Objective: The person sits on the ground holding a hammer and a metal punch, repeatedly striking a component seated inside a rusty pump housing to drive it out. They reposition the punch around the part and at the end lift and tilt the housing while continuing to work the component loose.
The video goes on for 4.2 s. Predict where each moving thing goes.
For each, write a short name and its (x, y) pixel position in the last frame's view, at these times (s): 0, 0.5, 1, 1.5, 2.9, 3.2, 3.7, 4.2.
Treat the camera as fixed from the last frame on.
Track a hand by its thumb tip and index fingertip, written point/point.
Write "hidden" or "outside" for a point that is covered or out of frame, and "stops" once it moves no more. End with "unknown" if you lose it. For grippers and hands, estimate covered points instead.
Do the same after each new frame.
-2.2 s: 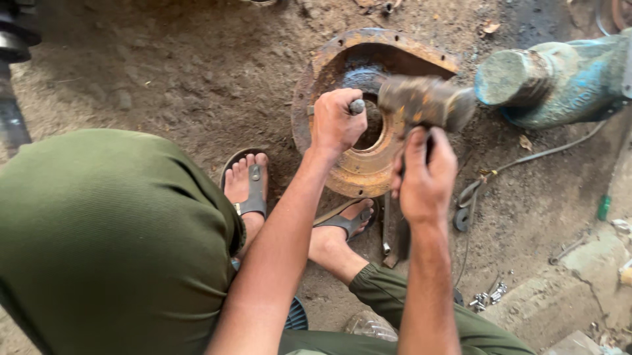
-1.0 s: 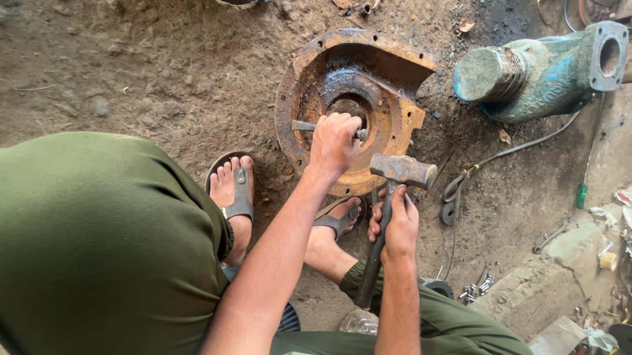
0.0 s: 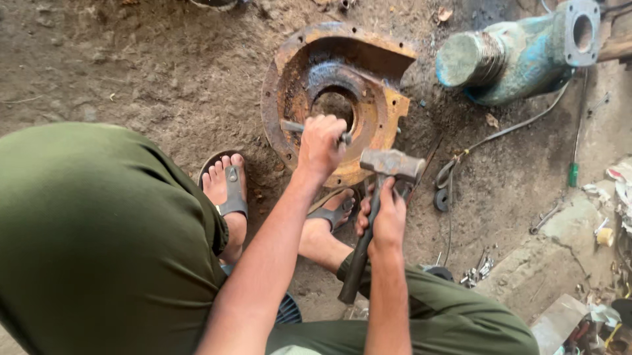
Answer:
short-handled sledgehammer: (385, 181) (421, 165) (369, 180) (412, 222) (372, 200) (383, 202) (367, 207) (376, 200)
steel chisel punch: (316, 132) (310, 125) (315, 131) (342, 176) (321, 153) (326, 163) (326, 168) (329, 156)
left hand: (339, 137)/(338, 134) (329, 122)/(327, 123) (336, 134)/(333, 130) (362, 183)/(364, 182) (340, 171)/(345, 171) (340, 182)/(347, 180) (345, 185)/(348, 186) (349, 169)/(352, 167)
right hand: (392, 180)/(373, 191) (422, 173)/(398, 176) (375, 178)/(359, 192) (430, 220)/(405, 219) (386, 201)/(362, 207) (398, 203)/(371, 207) (381, 205)/(360, 217) (382, 200)/(366, 207)

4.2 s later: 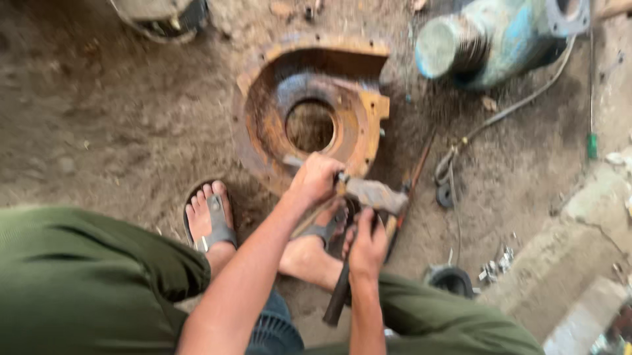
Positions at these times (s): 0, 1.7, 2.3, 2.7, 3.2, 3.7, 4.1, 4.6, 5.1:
short-handled sledgehammer: (367, 211) hidden (367, 205) (356, 197) (351, 172) (359, 191) (350, 182) (333, 181) (350, 188)
steel chisel punch: (315, 170) (318, 157) (310, 163) (304, 152) (299, 139) (296, 150) (293, 144) stops
left hand: (338, 180)/(340, 178) (316, 174)/(327, 168) (317, 173)/(325, 171) (313, 163)/(324, 159) (308, 141)/(313, 134) (304, 157)/(308, 154) (301, 154)/(304, 148) stops

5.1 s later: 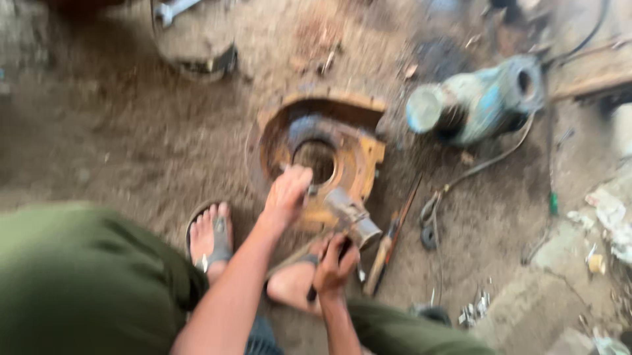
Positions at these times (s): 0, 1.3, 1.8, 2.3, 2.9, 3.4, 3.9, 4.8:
short-handled sledgehammer: (348, 227) (329, 220) (337, 225) (334, 217) (388, 240) (363, 236) stops
steel chisel punch: (298, 179) (295, 177) (295, 177) (289, 161) (319, 201) (313, 188) (320, 196) (319, 193)
left hand: (304, 188)/(308, 181) (307, 190)/(308, 178) (305, 187)/(309, 174) (298, 161)/(301, 150) (317, 204)/(324, 200) (319, 198)/(323, 196) (322, 205)/(325, 203) (323, 201)/(326, 197)
right hand: (335, 226)/(328, 237) (320, 228)/(319, 232) (322, 228)/(321, 237) (330, 224)/(323, 228) (393, 241)/(372, 241) (363, 238)/(348, 240) stops

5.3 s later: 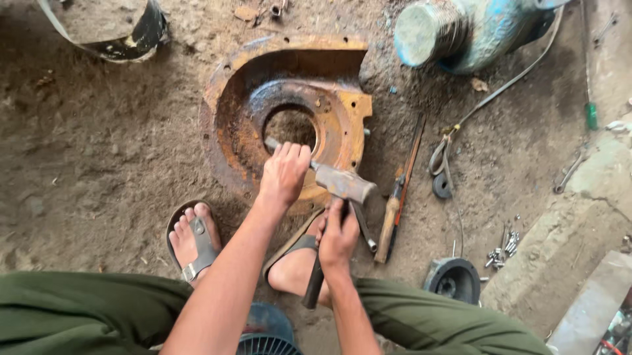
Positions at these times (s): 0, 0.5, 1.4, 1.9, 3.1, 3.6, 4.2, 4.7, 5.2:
short-handled sledgehammer: (343, 197) (333, 201) (326, 206) (302, 194) (357, 213) (336, 213) (343, 218) (342, 209) (448, 153)
steel chisel punch: (292, 155) (285, 159) (278, 152) (267, 150) (317, 168) (317, 172) (316, 171) (320, 152) (288, 91)
left hand: (300, 162)/(302, 159) (292, 170)/(295, 167) (278, 156)/(283, 155) (275, 159)/(286, 144) (317, 180)/(328, 173) (328, 181)/(339, 162) (321, 179)/(328, 173) (323, 161)/(335, 156) (289, 65)/(300, 74)
right hand: (338, 203)/(327, 213) (331, 202)/(321, 214) (313, 206)/(308, 210) (298, 200)/(292, 212) (354, 218)/(341, 219) (335, 194)/(340, 190) (345, 218)/(329, 223) (339, 206)/(324, 212) (438, 154)/(427, 171)

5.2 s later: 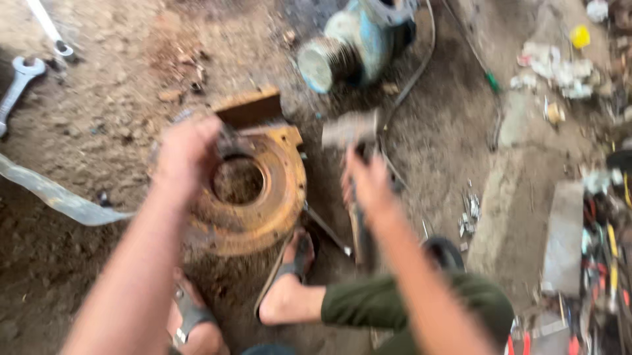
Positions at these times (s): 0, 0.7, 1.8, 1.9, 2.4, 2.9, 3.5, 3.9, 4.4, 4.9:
short-handled sledgehammer: (355, 148) (353, 194) (355, 186) stops
steel chisel punch: (212, 143) (59, 202) (145, 256) (143, 255) (108, 180) (177, 129) (329, 171) (314, 162) (279, 165) (278, 175)
rusty pump housing: (232, 173) (232, 173) (226, 176) (227, 176) (217, 181) (194, 185) stops
left hand: (206, 123)/(217, 127) (86, 200)/(93, 194) (162, 237)/(159, 253) (160, 233)/(159, 248) (120, 187)/(113, 194) (185, 143)/(168, 154) (265, 232)/(254, 194) (220, 345)/(211, 275) (210, 299)/(206, 267) (209, 284)/(211, 253)
right hand: (348, 151)/(347, 167) (350, 203)/(355, 193) (287, 135)/(289, 129) (287, 134)/(289, 129) (291, 173)/(301, 170) (285, 184)/(287, 203) (354, 152)/(342, 158) (336, 119)/(331, 149) (290, 124)/(283, 142) (286, 136)/(286, 162)

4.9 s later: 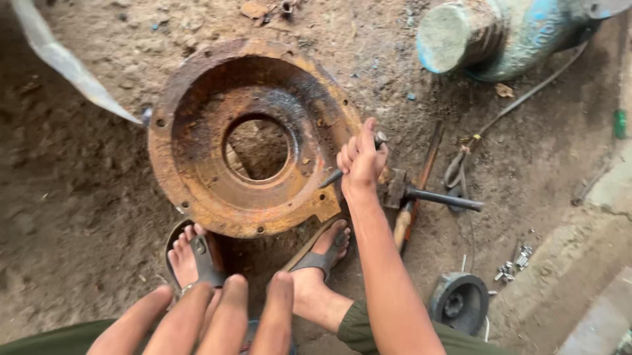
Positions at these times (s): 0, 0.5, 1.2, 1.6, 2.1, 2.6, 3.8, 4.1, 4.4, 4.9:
steel chisel punch: (353, 162) (342, 162) (379, 134) (367, 129) (361, 148) (377, 156) (363, 209) (351, 207) (367, 196) (350, 198)
left hand: (268, 331)/(282, 290) (259, 345)/(276, 301) (265, 340)/(284, 302) (269, 323)/(288, 301) (268, 322)/(294, 301) (278, 330)/(302, 309) outside/(300, 300) outside/(270, 289) outside/(271, 266) outside/(264, 264)
right hand: (382, 120)/(369, 151) (368, 123)/(350, 148) (405, 93)/(388, 126) (377, 82)/(370, 116) (390, 96)/(382, 132) (393, 115)/(383, 144) (347, 207)/(355, 208) (339, 204)/(345, 211) (354, 182)/(355, 197) (412, 157)/(387, 185)

